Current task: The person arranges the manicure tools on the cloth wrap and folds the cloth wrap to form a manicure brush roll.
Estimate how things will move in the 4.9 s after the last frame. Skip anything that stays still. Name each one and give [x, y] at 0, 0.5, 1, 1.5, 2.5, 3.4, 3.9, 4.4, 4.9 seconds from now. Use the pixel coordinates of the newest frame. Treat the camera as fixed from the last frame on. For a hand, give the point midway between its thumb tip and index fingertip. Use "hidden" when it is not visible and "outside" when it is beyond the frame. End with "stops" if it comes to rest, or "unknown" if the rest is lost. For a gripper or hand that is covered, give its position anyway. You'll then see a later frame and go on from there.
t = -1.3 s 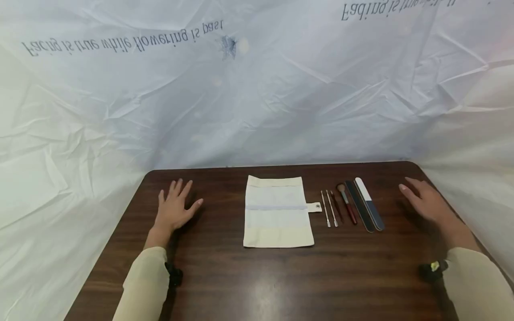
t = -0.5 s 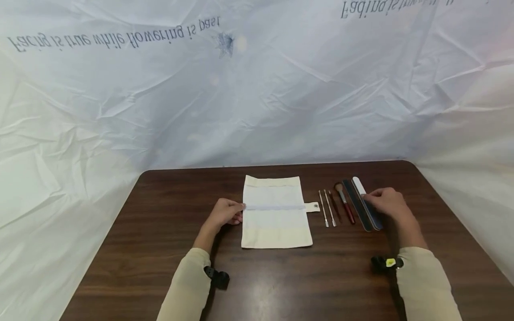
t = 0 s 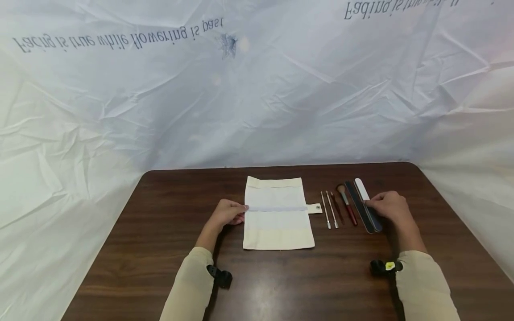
white and gray nail buffer: [369, 203] [369, 200] [359, 186] [339, 180] [306, 170] [274, 175] [267, 180] stops
right hand: [374, 206] [375, 202] [363, 183] [340, 176] [307, 168] [276, 173] [270, 179] stops

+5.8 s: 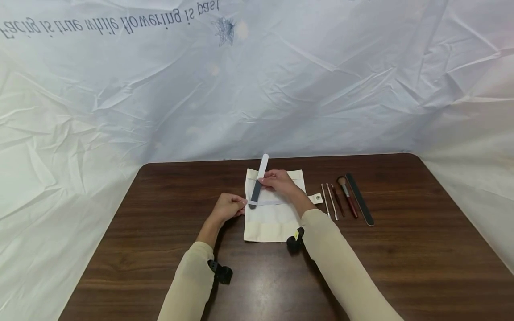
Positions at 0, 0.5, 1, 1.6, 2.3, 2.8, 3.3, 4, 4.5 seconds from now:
white and gray nail buffer: [259, 181] [255, 186] [255, 186] [255, 193] [253, 204] stops
left hand: [248, 205] [247, 205] [248, 205] [248, 205] [247, 205] [247, 206] [246, 207] [261, 204] [261, 206]
right hand: [262, 180] [258, 186] [257, 176] [257, 187] [258, 200] [258, 200] [274, 186] [344, 171] [361, 186]

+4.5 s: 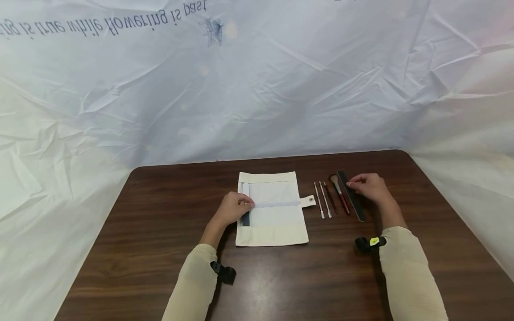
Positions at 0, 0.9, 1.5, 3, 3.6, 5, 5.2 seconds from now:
black nail file: [352, 196] [353, 197] [349, 189] [271, 176] [267, 179] [259, 200] [259, 200]
right hand: [353, 184] [353, 191] [347, 178] [279, 169] [273, 172] [261, 188] [261, 184]

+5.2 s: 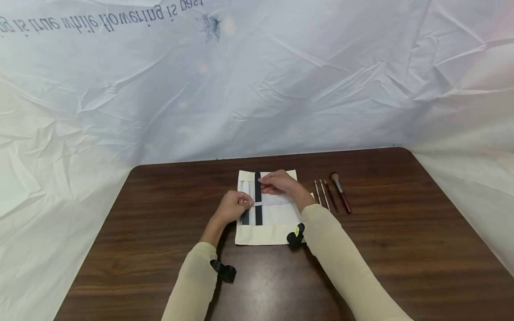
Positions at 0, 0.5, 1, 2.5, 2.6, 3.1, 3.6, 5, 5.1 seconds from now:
red-handled fluffy brush: [341, 193] [341, 193] [341, 193] [341, 193] [341, 193] [340, 192] [342, 193] [306, 175] [299, 176]
left hand: [254, 204] [254, 205] [254, 205] [268, 204] stops
right hand: [261, 183] [261, 185] [262, 192] [344, 169] [346, 173] [340, 184] [341, 186] [309, 163] [302, 164]

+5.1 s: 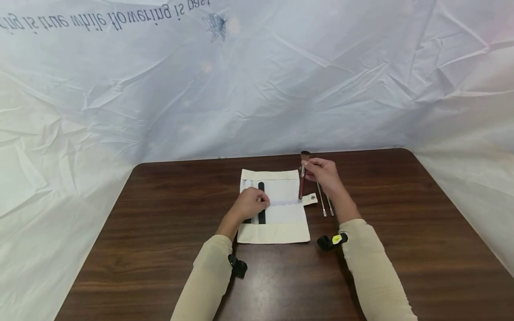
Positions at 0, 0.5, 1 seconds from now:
red-handled fluffy brush: [302, 176] [280, 181] [277, 182]
right hand: [305, 164] [286, 169] [280, 174]

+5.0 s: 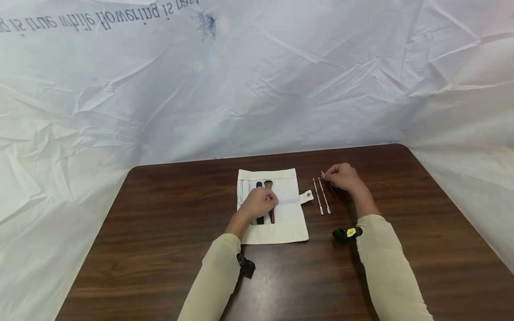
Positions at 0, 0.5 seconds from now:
thin dark red cuticle tool: [330, 188] [307, 173]
right hand: [327, 178] [302, 162]

